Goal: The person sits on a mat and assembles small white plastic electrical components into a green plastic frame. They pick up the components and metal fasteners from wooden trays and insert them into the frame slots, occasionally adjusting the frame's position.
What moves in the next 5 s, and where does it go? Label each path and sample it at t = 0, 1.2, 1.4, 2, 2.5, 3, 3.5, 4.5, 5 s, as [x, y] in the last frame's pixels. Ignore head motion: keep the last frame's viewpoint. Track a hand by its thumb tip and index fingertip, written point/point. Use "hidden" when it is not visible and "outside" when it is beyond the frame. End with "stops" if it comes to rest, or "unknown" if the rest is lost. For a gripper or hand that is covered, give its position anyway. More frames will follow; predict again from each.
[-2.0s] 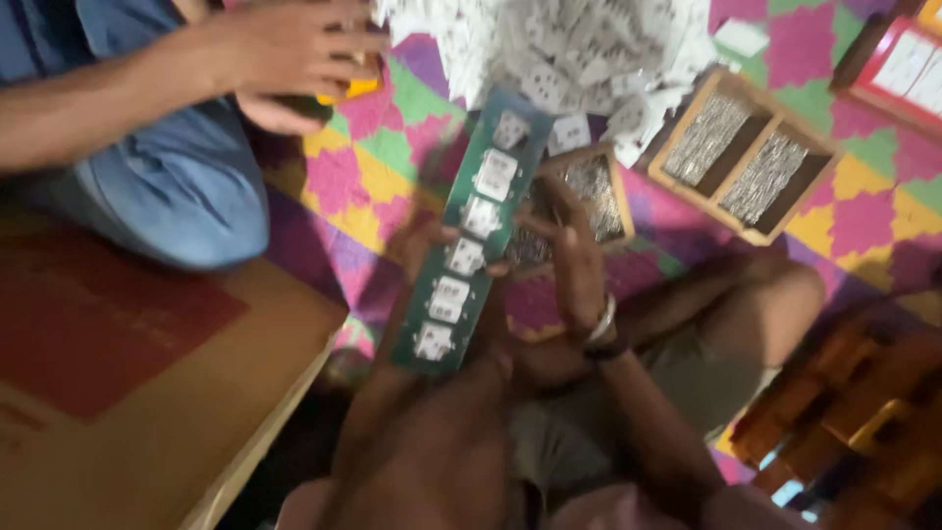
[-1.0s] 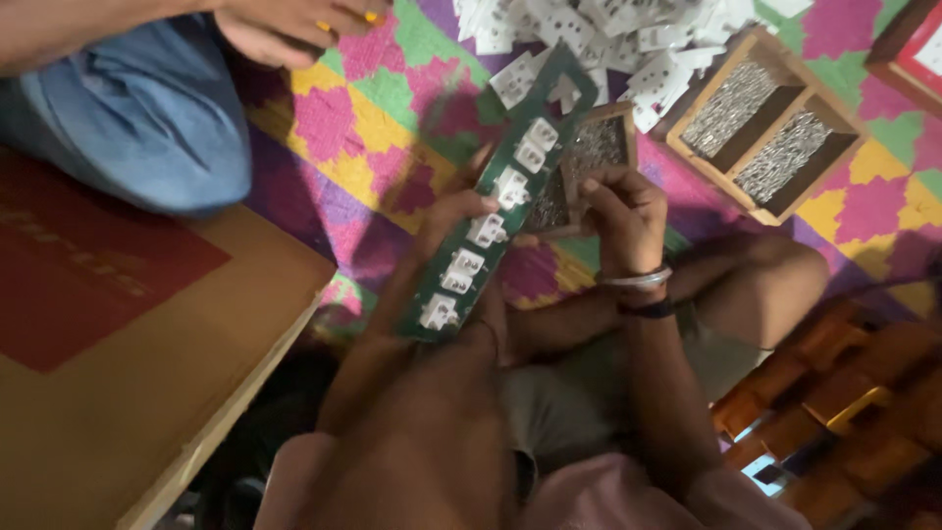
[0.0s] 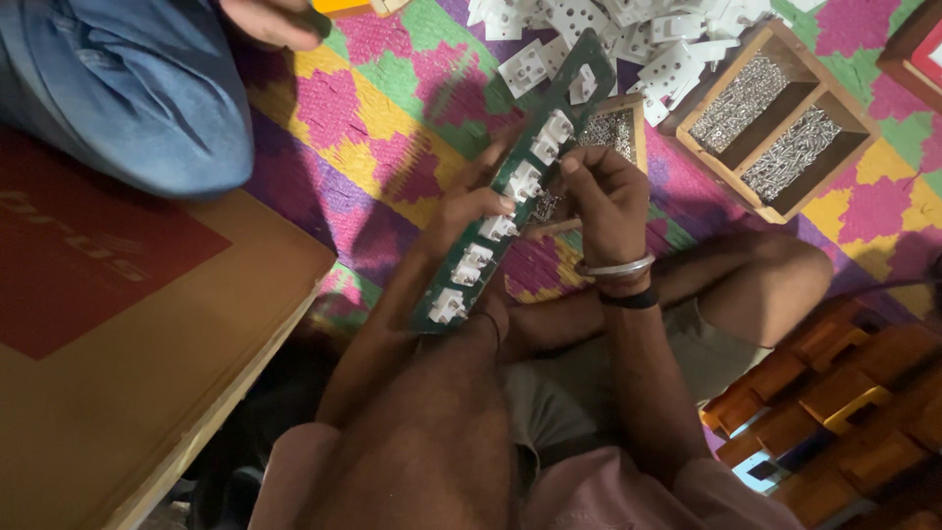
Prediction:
green plastic switchboard frame: [511, 194] [505, 183] [504, 187] [430, 167] [384, 161] [455, 160] [500, 178] [524, 216] [524, 218]
long wooden switchboard box: hidden [503, 100] [514, 128] [503, 132] [412, 134] [408, 153] stops
left hand: [503, 205]/[529, 127] [485, 184]/[517, 191] [491, 182]/[517, 195] [406, 174]/[461, 145] [344, 172]/[411, 114] [418, 179]/[475, 153] [493, 184]/[523, 169] [525, 237]/[557, 138] [526, 240]/[556, 135]
right hand: [569, 162]/[564, 164] [571, 198]/[579, 150] [569, 220]/[568, 176] [615, 147]/[628, 158] [508, 92]/[505, 77] [597, 182]/[597, 171] [601, 172]/[601, 165] [593, 143]/[602, 137] [583, 150]/[597, 149]

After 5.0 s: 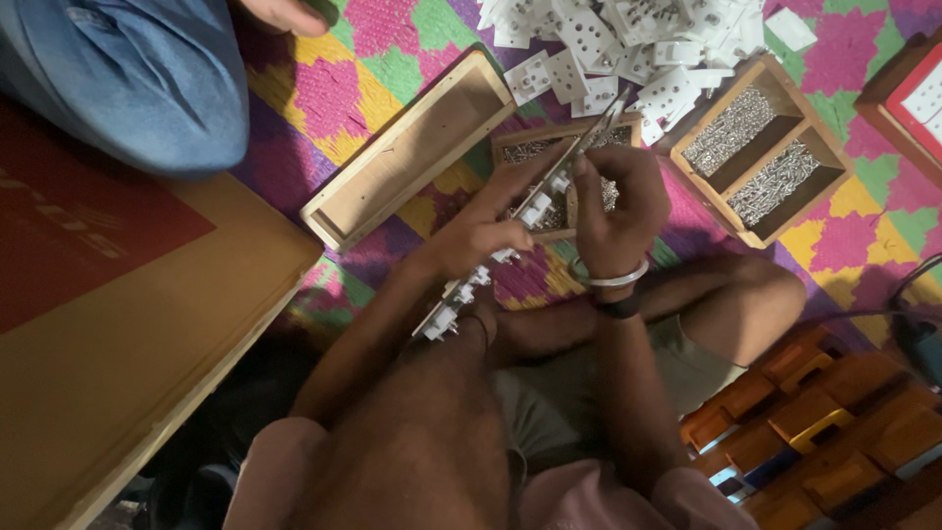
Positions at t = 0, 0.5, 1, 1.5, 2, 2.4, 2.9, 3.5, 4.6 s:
left hand: [519, 245]/[555, 145] [521, 251]/[561, 159] [522, 238]/[558, 159] [519, 214]/[528, 176] [522, 215]/[536, 167] [524, 220]/[541, 167] [525, 225]/[542, 172] [523, 214]/[537, 162] [539, 220]/[557, 157]
right hand: [580, 161]/[593, 161] [598, 148]/[607, 152] [620, 150]/[641, 153] [582, 198]/[587, 199] [586, 191]/[593, 186] [569, 180]/[575, 171] [570, 182]/[574, 171] [562, 167]/[567, 165] [574, 157]/[580, 156]

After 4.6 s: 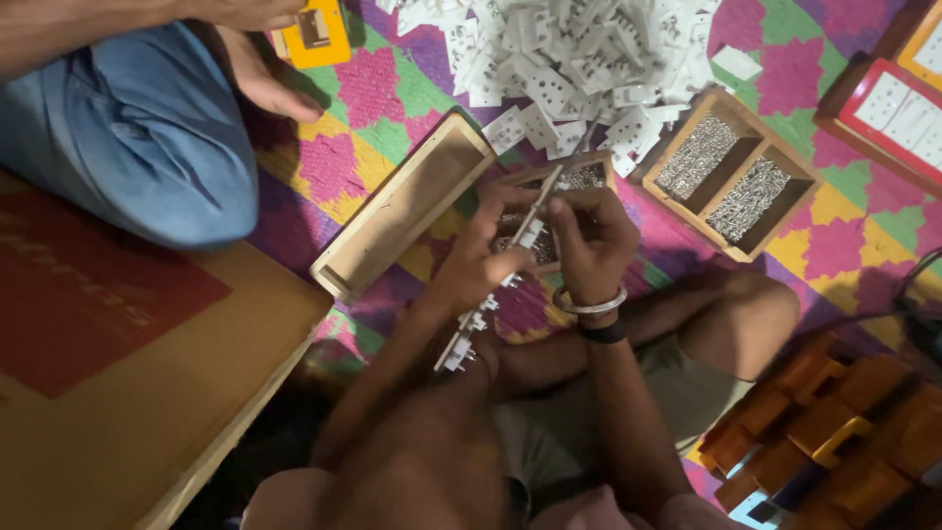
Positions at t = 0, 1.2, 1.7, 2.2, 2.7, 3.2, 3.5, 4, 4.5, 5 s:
green plastic switchboard frame: [514, 256] [418, 239] [459, 220] [441, 229] [426, 220] [424, 222] [456, 226] [450, 217] [452, 225] [460, 238]
white plastic socket: hidden hidden hidden hidden hidden [585, 99] [548, 181] [541, 169] [540, 178] [552, 195]
left hand: [528, 258]/[537, 200] [420, 225]/[433, 190] [477, 253]/[443, 165] [473, 261]/[450, 168] [459, 244]/[431, 161] [452, 237]/[433, 157] [467, 227]/[478, 167] [474, 245]/[474, 166] [475, 255]/[478, 172] [481, 267]/[490, 188]
right hand: [552, 198]/[559, 197] [605, 206]/[612, 201] [597, 64]/[608, 49] [545, 98]/[565, 75] [534, 92]/[557, 57] [561, 97]/[601, 73] [541, 198]/[566, 183] [572, 229]/[573, 212] [537, 252]/[531, 232] [603, 235]/[593, 223]

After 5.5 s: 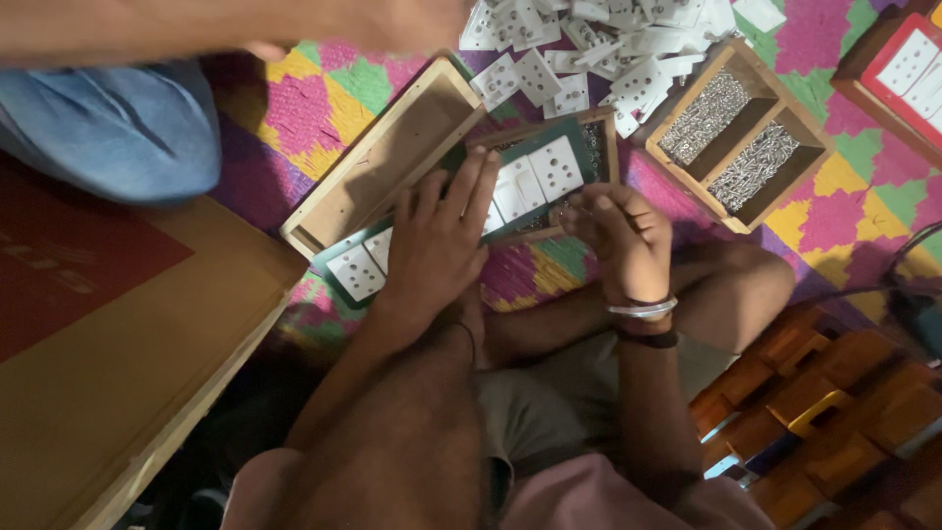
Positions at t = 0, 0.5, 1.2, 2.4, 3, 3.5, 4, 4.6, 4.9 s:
green plastic switchboard frame: [455, 211] [455, 214] [466, 215] [440, 179] [448, 198] [455, 207] [466, 218] [504, 244] [506, 255]
white plastic socket: [556, 168] [555, 173] [565, 175] [515, 112] [530, 137] [553, 158] [567, 178] [594, 213] [587, 222]
left hand: [476, 245]/[489, 156] [471, 240]/[491, 159] [483, 246]/[499, 165] [466, 222]/[439, 126] [477, 234]/[459, 140] [476, 229]/[483, 154] [481, 224]/[500, 166] [531, 288]/[586, 225] [537, 289]/[594, 241]
right hand: [601, 207]/[591, 193] [601, 199]/[594, 204] [575, 200]/[579, 196] [519, 206]/[519, 190] [539, 215]/[541, 209] [589, 190]/[586, 181] [576, 170]/[577, 156] [623, 184]/[612, 207] [620, 183]/[603, 210]

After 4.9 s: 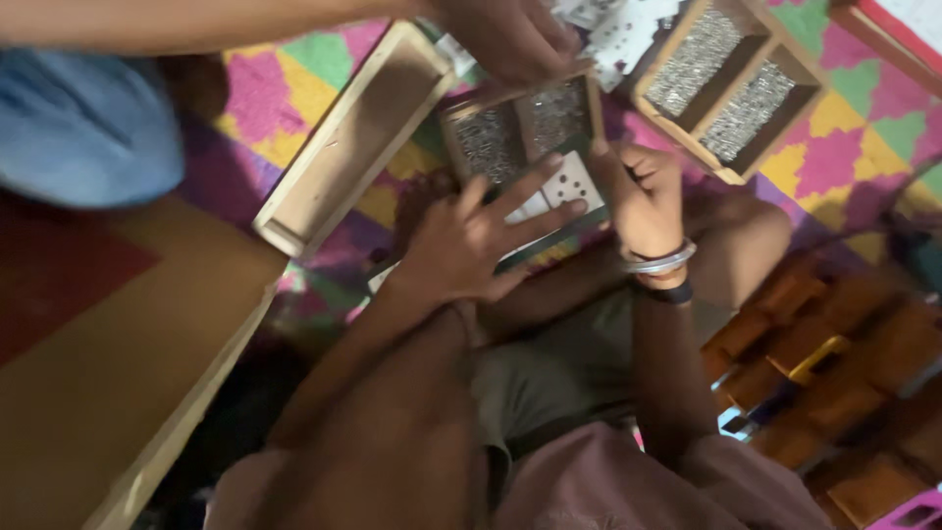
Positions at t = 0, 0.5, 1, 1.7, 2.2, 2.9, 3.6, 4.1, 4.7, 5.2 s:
green plastic switchboard frame: [489, 228] [417, 208] [439, 216] [447, 223] [440, 222] [433, 217] [453, 224] [460, 239] stops
white plastic socket: [571, 185] [469, 98] [502, 117] [511, 128] [504, 125] [494, 116] [520, 136] [533, 160] [522, 161] [523, 157]
left hand: [525, 260]/[578, 205] [424, 193]/[485, 154] [445, 202]/[489, 194] [448, 201]/[495, 192] [433, 190]/[492, 188] [443, 191]/[505, 191] [465, 198]/[500, 208] [478, 222]/[514, 151] [482, 225]/[517, 143] [482, 224]/[518, 139]
right hand: [602, 140]/[587, 171] [547, 163]/[540, 150] [556, 147]/[555, 142] [535, 143]/[532, 141] [524, 147]/[532, 142] [517, 201]/[520, 148] [549, 166]/[547, 162] [553, 159]/[554, 148] [536, 155]/[544, 152] [537, 154]/[550, 148]

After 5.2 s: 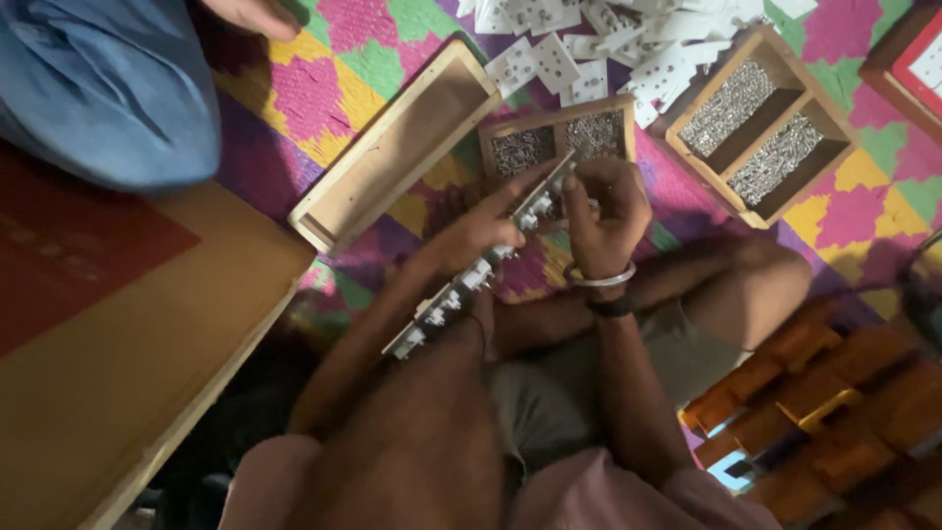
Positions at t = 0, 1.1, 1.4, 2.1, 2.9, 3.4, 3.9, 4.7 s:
green plastic switchboard frame: [481, 256] [481, 257] [487, 259] [484, 256] [379, 146] [704, 138] [921, 163] [937, 157]
long wooden switchboard box: [395, 146] [395, 146] [395, 146] [395, 146] [381, 152] [720, 131] [920, 162] outside
white plastic socket: [558, 181] [558, 181] [572, 181] [563, 180] [436, 89] [580, 89] [875, 110] [858, 114]
left hand: [512, 240]/[554, 164] [512, 245]/[551, 168] [513, 246]/[554, 166] [520, 244]/[557, 167] [412, 185]/[352, 103] [628, 238]/[631, 141] [486, 179]/[495, 107] [476, 188]/[488, 121]
right hand: [571, 180]/[584, 175] [590, 159]/[605, 164] [591, 164]/[598, 166] [580, 165]/[604, 161] [530, 181]/[544, 162] [710, 189]/[797, 109] [870, 188]/outside outside

